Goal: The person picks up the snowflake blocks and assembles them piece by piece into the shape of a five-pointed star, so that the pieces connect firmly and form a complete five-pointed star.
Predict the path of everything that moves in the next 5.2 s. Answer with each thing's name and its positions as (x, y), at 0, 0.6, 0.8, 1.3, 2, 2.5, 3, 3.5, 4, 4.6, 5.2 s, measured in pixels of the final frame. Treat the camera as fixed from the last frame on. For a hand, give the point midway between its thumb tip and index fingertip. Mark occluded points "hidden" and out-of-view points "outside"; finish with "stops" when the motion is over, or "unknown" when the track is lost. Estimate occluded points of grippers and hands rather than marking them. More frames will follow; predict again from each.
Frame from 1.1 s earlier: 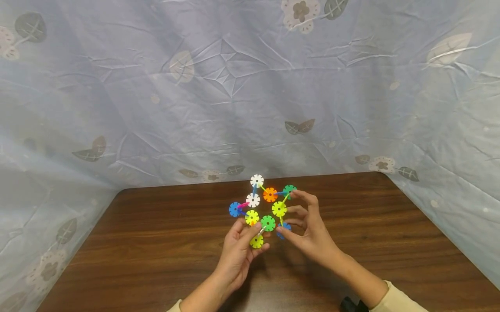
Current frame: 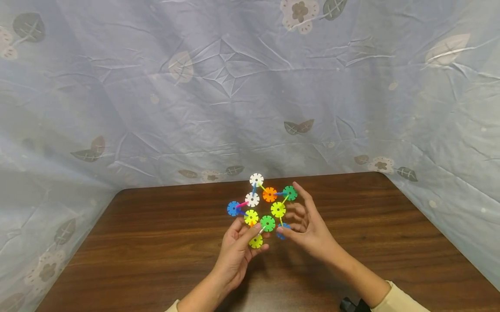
multicolored snowflake block star: (263, 210) (265, 213) (265, 213) (263, 212) (262, 213) (262, 215) (264, 217) stops
right hand: (286, 206) (282, 210) (282, 211) (281, 211) (280, 212) (279, 214) (279, 218) stops

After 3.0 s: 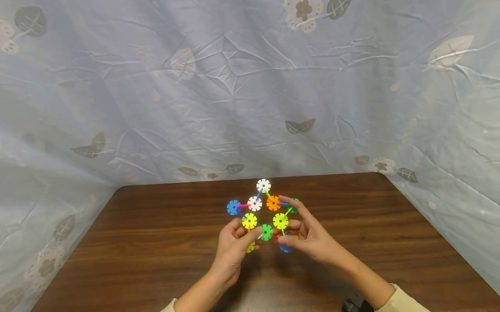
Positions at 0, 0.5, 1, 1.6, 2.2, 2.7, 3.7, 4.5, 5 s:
left hand: (258, 227) (259, 230) (259, 228) (258, 228) (260, 227) (261, 226) (247, 214) (242, 219) (241, 217)
right hand: (280, 217) (280, 220) (279, 221) (279, 220) (279, 217) (278, 216) (287, 213) (291, 210) (293, 215)

